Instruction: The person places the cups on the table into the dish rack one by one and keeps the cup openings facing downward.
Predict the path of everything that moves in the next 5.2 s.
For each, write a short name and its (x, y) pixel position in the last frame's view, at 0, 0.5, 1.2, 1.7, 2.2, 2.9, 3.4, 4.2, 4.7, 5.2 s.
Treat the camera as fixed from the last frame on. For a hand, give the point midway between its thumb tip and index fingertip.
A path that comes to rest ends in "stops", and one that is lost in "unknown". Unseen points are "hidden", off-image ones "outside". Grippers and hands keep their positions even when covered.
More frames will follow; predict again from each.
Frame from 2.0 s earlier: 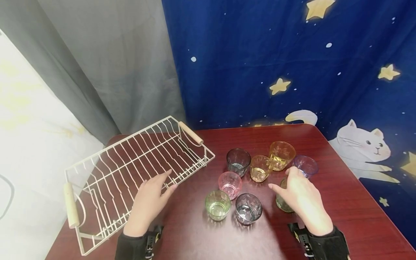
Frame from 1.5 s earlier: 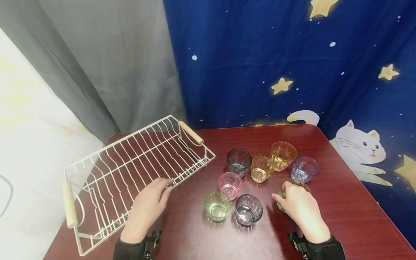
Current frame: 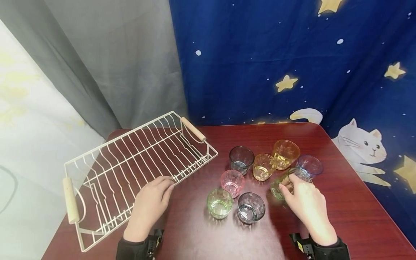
green glass cup: (288, 185) (284, 178) (268, 174) (253, 178) (242, 183) (231, 187) (229, 186) (220, 183) (207, 185) (188, 170)
left hand: (178, 183) (178, 182) (189, 181) (206, 185) (215, 183) (217, 184) (216, 182) (206, 176) (195, 169) (182, 158)
right hand: (287, 188) (284, 181) (271, 177) (256, 183) (246, 187) (237, 193) (236, 193) (231, 198) (238, 203) (242, 210)

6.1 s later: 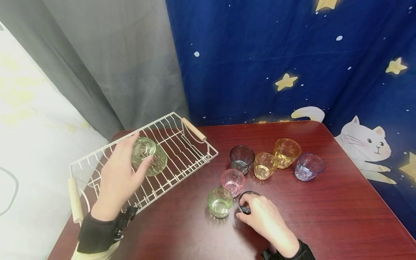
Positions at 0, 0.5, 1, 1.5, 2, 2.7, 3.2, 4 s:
green glass cup: (149, 157) (128, 155) (111, 156) (106, 163) (105, 168) (103, 171) stops
dark gray glass cup: (248, 204) (248, 204) (248, 204) (248, 204) (248, 204) (248, 204) (244, 202) (250, 190)
left hand: (147, 144) (126, 140) (112, 142) (108, 150) (105, 154) (101, 160) (102, 160) (122, 158)
right hand: (243, 213) (243, 212) (244, 211) (245, 211) (244, 211) (245, 212) (246, 211) (255, 193)

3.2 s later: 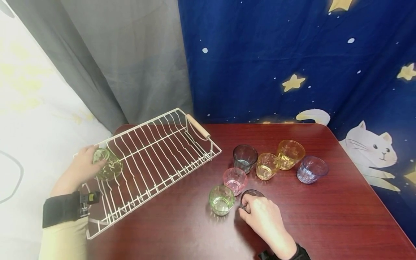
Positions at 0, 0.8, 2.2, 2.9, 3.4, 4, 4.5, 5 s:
dark gray glass cup: (249, 201) (257, 192) (246, 182) (228, 184) (223, 186) (220, 187) stops
left hand: (105, 152) (126, 152) (187, 175) (206, 181) (211, 183) (213, 183) (212, 182) (210, 180)
right hand: (247, 211) (257, 194) (252, 187) (239, 192) (233, 196) (231, 198) (231, 199) (230, 202)

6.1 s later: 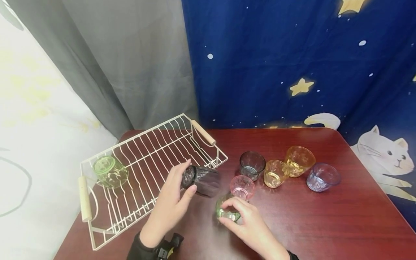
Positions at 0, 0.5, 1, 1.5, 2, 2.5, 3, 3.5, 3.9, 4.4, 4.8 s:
dark gray glass cup: (202, 181) (183, 162) (170, 153) (159, 148) (150, 146) (142, 151) (141, 157) (139, 159) (140, 160) stops
left hand: (197, 172) (177, 155) (165, 143) (154, 138) (147, 137) (141, 143) (139, 147) (138, 149) (138, 149) (138, 140) (151, 139)
right hand: (223, 215) (223, 220) (224, 224) (225, 225) (226, 225) (225, 226) (225, 227) (224, 228) (224, 229) (226, 229) (226, 224)

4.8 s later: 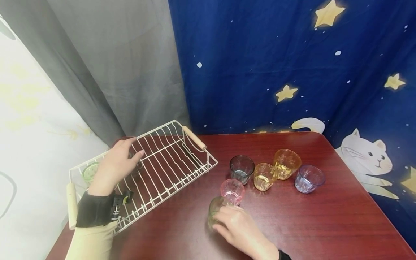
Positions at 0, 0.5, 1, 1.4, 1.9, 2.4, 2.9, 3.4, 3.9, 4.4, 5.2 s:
green glass cup: (219, 212) (216, 206) (217, 203) (217, 203) (219, 200) (219, 199) (218, 199) (218, 198) (215, 197) (206, 191) (175, 167)
left hand: (142, 144) (150, 153) (175, 166) (192, 179) (214, 197) (215, 197) (214, 197) (213, 196) (210, 193) (205, 185) (173, 161)
right hand: (215, 224) (216, 217) (219, 214) (222, 211) (229, 205) (229, 207) (228, 208) (229, 209) (228, 209) (221, 209) (227, 197)

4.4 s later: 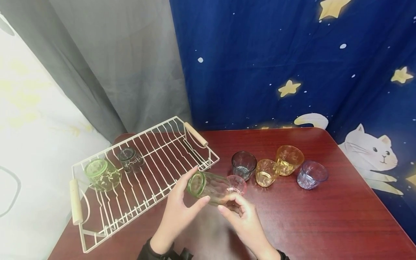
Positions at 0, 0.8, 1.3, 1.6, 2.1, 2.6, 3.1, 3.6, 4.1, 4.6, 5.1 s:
green glass cup: (208, 188) (177, 163) (168, 149) (162, 141) (155, 139) (155, 141) (155, 145) stops
pink glass cup: (236, 186) (236, 186) (236, 186) (236, 186) (236, 186) (236, 186) (234, 191) (233, 193) (234, 194) (234, 195) (235, 184)
left hand: (206, 182) (174, 157) (168, 143) (162, 136) (155, 133) (154, 135) (156, 140) (156, 141) (154, 140) (155, 136) (151, 133)
right hand: (223, 206) (229, 194) (229, 196) (228, 197) (228, 198) (228, 197) (230, 200) (228, 201) (228, 201) (229, 200) (233, 192)

